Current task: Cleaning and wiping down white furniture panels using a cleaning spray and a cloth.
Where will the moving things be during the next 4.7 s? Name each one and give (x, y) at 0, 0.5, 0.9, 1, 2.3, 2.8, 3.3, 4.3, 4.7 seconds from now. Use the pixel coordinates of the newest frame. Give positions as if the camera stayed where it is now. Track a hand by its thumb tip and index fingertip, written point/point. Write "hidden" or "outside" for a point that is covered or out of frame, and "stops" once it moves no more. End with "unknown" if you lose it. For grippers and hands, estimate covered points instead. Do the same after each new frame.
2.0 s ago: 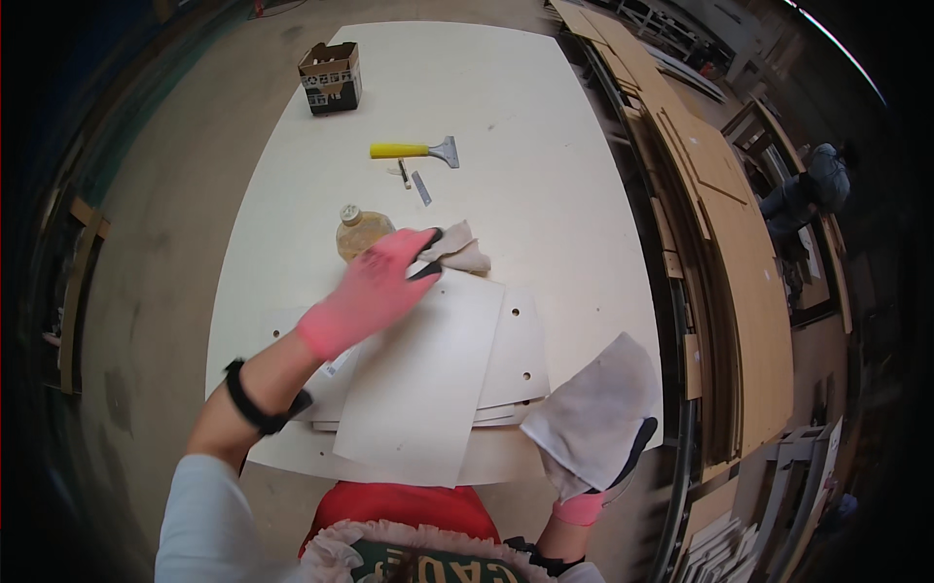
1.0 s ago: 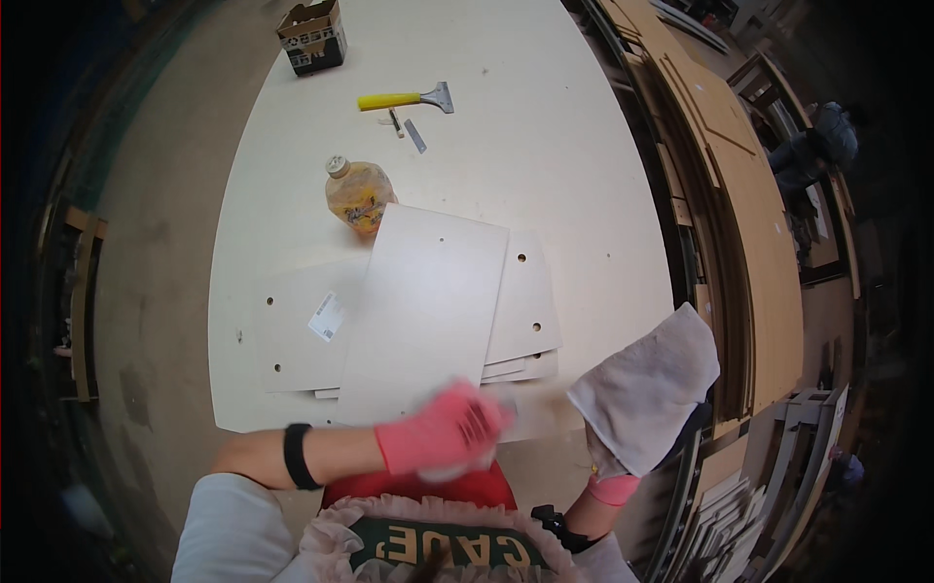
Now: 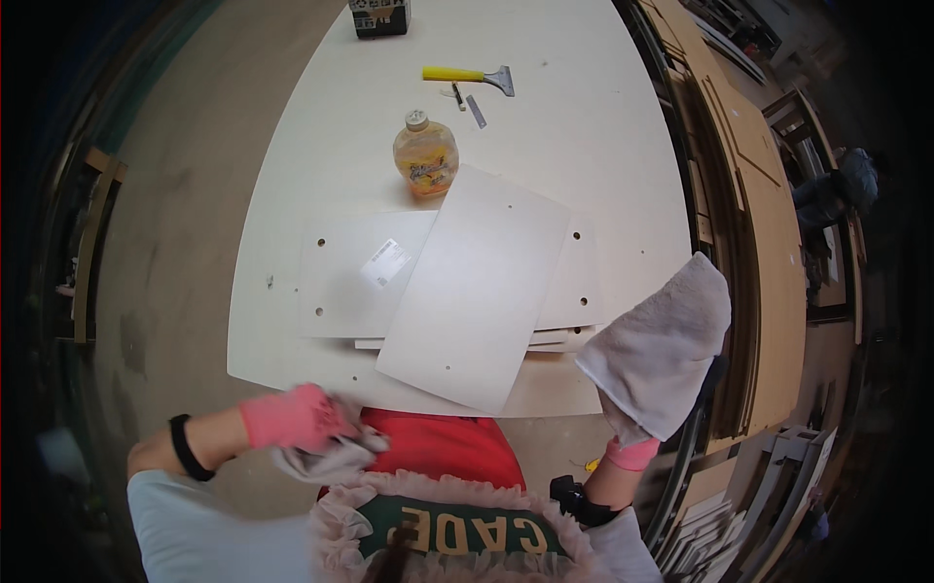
beige crumpled rag: (333, 449) (444, 294) (448, 255) (412, 265) (327, 196) stops
stained grey-white cloth: hidden hidden (663, 346) (671, 352) (554, 223) (564, 229) (537, 242) (552, 237) (552, 216)
small white furniture panel: (479, 286) (479, 286) (479, 286) (479, 286) (481, 288) (475, 287) (470, 285) (493, 296) (500, 287)
left hand: (334, 435)/(359, 425) (506, 282)/(502, 262) (468, 208)/(467, 187) (418, 199)/(417, 186) (493, 345)/(472, 285) (486, 347)/(465, 288) (482, 344)/(463, 288) (482, 284)/(470, 226) (493, 284)/(478, 229)

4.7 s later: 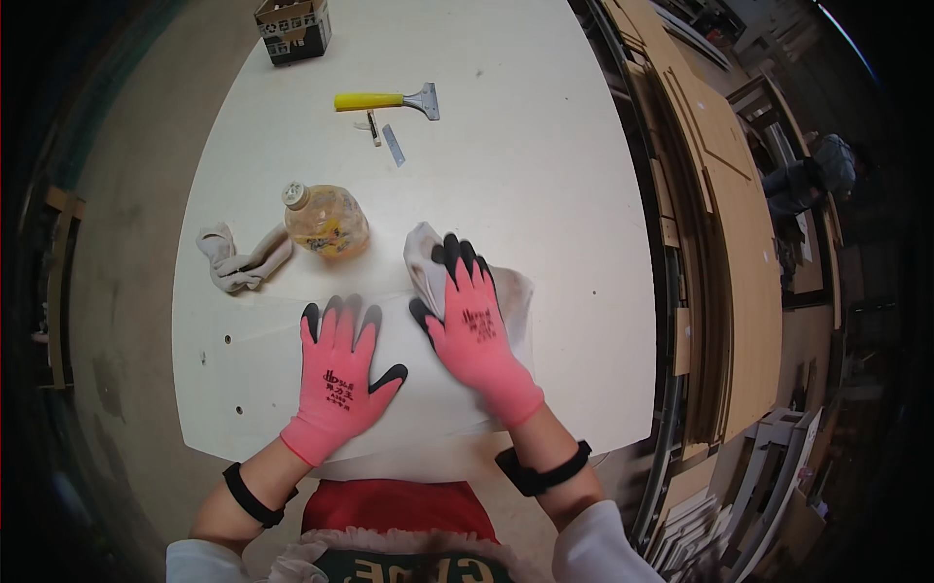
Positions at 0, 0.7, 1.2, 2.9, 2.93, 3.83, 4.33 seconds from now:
stained grey-white cloth: (463, 284) (462, 342) (469, 353) (284, 370) (289, 367) (328, 342) (353, 338)
small white furniture panel: (413, 364) (392, 377) (405, 382) (359, 371) (360, 371) (361, 374) (367, 377)
left hand: (397, 375)/(372, 316) (390, 378)/(361, 322) (393, 373)/(361, 318) (283, 447)/(301, 443) (283, 448)/(302, 444) (284, 450)/(300, 446) (289, 453)/(299, 446)
right hand: (427, 320)/(445, 272) (439, 382)/(445, 337) (440, 393)/(450, 346) (273, 422)/(271, 371) (290, 405)/(293, 355) (309, 375)/(334, 331) (328, 373)/(354, 328)

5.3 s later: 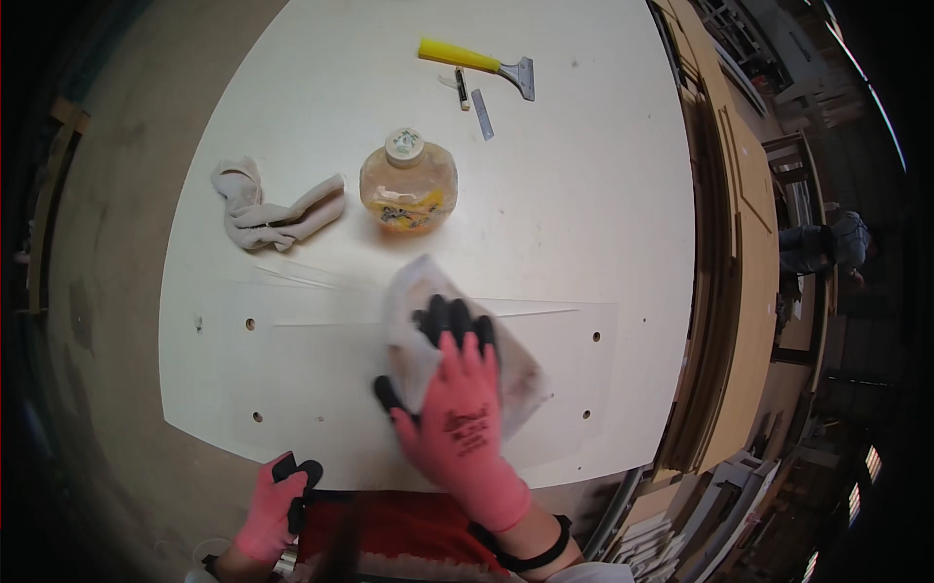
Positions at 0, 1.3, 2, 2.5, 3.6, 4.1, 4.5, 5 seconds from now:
stained grey-white cloth: (455, 343) (335, 428) (348, 412) (387, 507) (444, 412) (594, 387) (499, 343) (425, 336)
small white furniture panel: (430, 396) (425, 399) (431, 406) (424, 396) (407, 379) (441, 371) (410, 364) (421, 386)
left hand: (304, 476)/(310, 466) (327, 485)/(338, 468) (325, 480)/(347, 457) (305, 451)/(337, 433) (321, 427)/(364, 434) (326, 429)/(368, 442) (322, 441)/(358, 436) (328, 455)/(358, 446)
right hand: (396, 411)/(430, 343) (334, 484)/(312, 431) (354, 464)/(333, 411) (410, 547)/(402, 513) (435, 453)/(476, 414) (530, 414)/(581, 394) (455, 372)/(500, 330) (401, 377)/(430, 326)

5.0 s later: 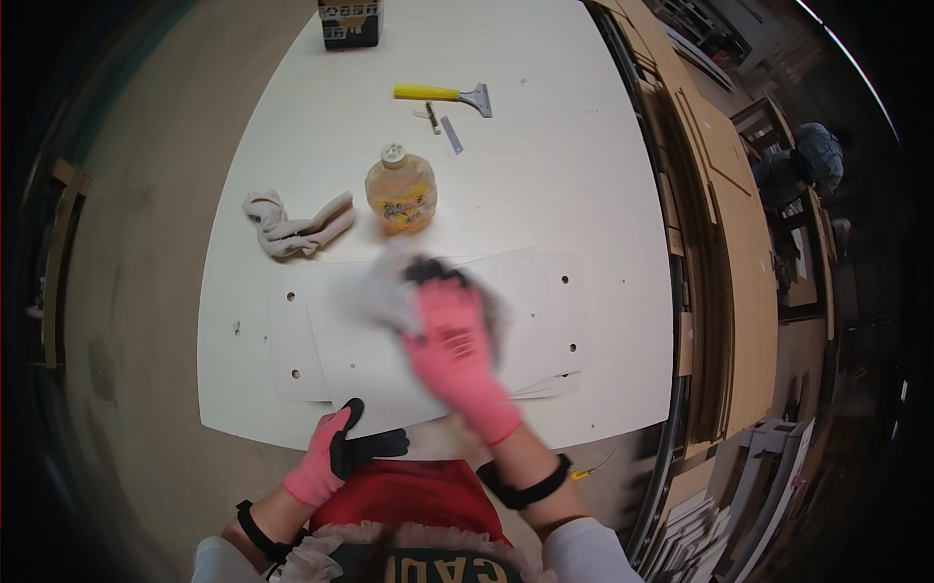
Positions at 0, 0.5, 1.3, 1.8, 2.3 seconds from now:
stained grey-white cloth: (423, 296) (365, 315) (524, 256) (351, 372) (510, 266)
small white furniture panel: (426, 343) (444, 340) (433, 353) (446, 347) (422, 354)
left hand: (354, 409)/(379, 405) (370, 433)/(378, 412) (384, 430)/(390, 435) (386, 456)/(399, 435) (359, 439)/(365, 426)
right hand: (408, 333)/(426, 287) (359, 354)/(365, 301) (532, 306)/(532, 259) (358, 437)/(331, 393) (486, 304)/(504, 256)

